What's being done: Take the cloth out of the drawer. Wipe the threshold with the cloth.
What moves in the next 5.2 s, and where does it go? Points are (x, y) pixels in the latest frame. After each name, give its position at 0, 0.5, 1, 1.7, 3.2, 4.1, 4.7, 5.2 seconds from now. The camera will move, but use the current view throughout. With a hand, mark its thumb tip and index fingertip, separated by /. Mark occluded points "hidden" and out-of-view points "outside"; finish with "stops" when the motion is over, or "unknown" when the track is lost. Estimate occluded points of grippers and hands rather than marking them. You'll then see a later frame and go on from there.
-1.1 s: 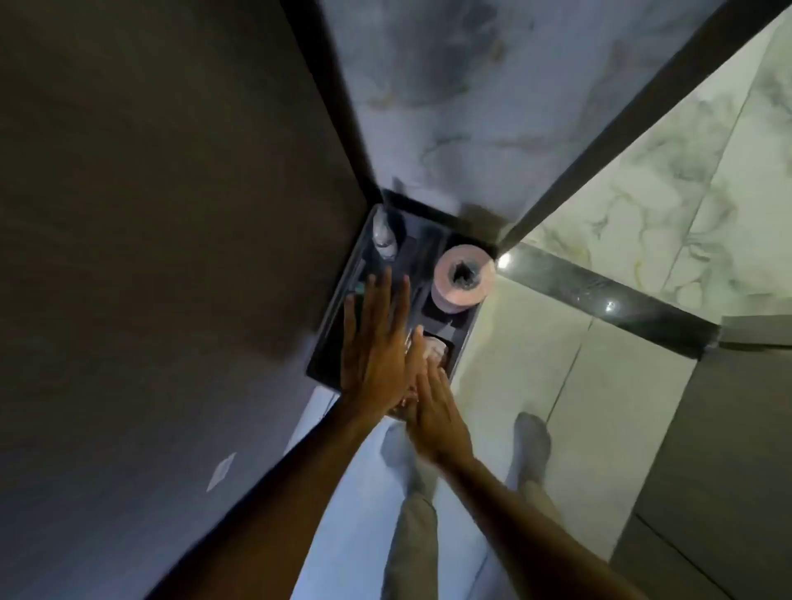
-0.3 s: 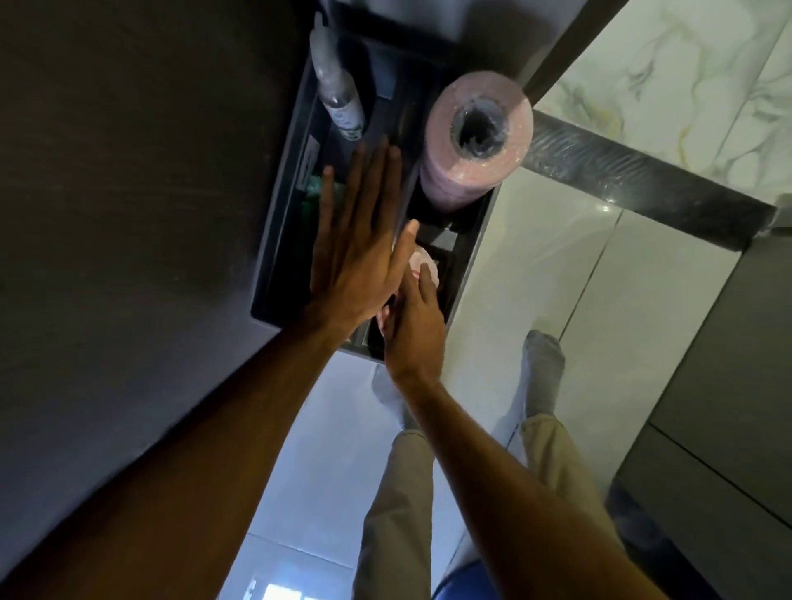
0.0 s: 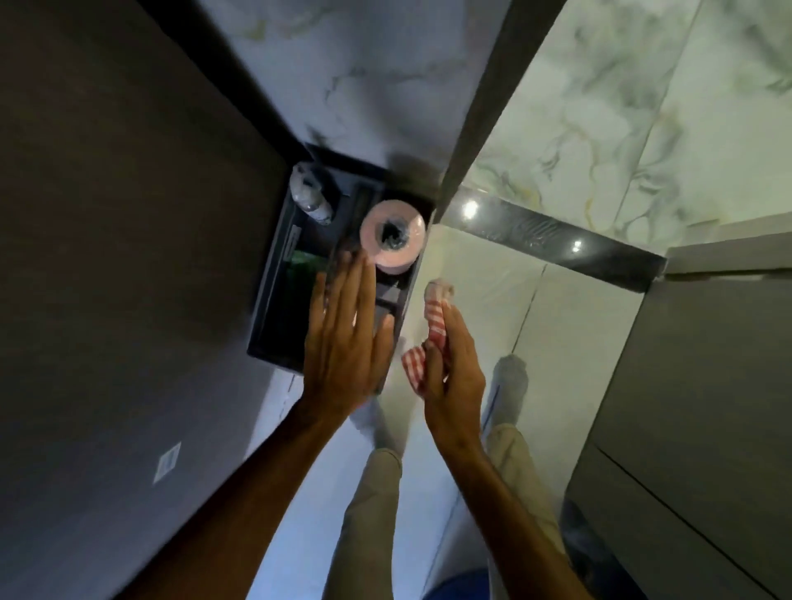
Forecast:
red and white striped cloth: (433, 328) (562, 269) (516, 248) (509, 212) (517, 268) (536, 237) (584, 265) (610, 265)
left hand: (388, 308)/(368, 264) (539, 321)/(516, 302) (472, 278)/(466, 257) (465, 277)/(457, 255) (468, 273)/(460, 253) (493, 276)/(488, 256) (533, 284)/(533, 259) (534, 287)/(542, 263)
right hand: (430, 343)/(450, 314) (569, 270)/(575, 254) (510, 259)/(517, 241) (493, 221)/(507, 201) (504, 279)/(516, 260) (523, 250)/(538, 231) (570, 276)/(589, 261) (593, 273)/(616, 263)

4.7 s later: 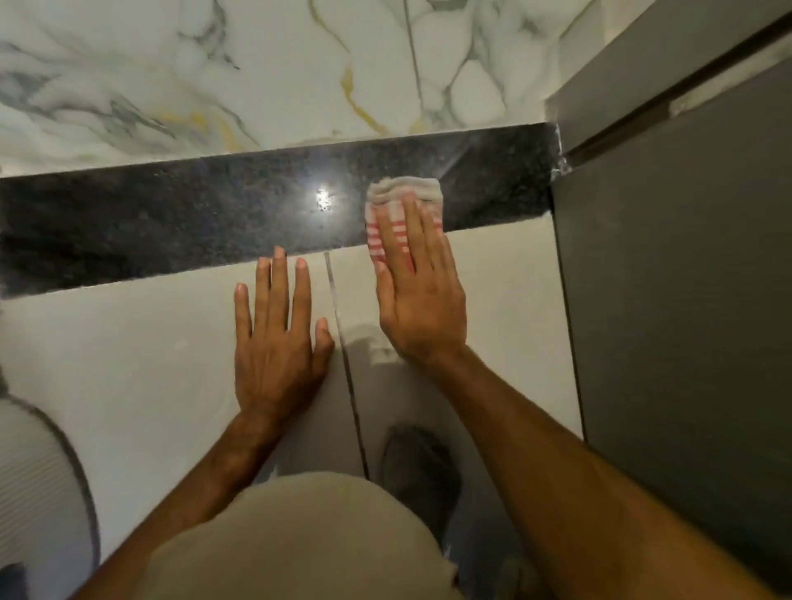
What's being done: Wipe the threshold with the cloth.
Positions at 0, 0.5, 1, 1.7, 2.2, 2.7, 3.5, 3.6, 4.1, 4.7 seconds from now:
red and white striped cloth: (403, 219) (457, 190) (474, 177) (485, 268) (319, 245) (170, 242) (187, 123) (96, 139) (66, 172) (99, 180)
left hand: (324, 314)/(293, 261) (333, 319)/(313, 260) (345, 323)/(316, 263) (342, 320)/(318, 262) (243, 354)/(205, 310) (220, 376)/(188, 331) (156, 388)/(107, 348) (163, 381)/(114, 342) (152, 388)/(104, 355) (161, 383)/(115, 351)
right hand: (386, 259)/(405, 205) (431, 226)/(464, 180) (450, 213)/(482, 169) (452, 288)/(496, 246) (313, 290)/(309, 234) (193, 296)/(164, 241) (175, 171)/(170, 111) (125, 197)/(84, 125) (66, 232)/(50, 162) (100, 238)/(79, 173)

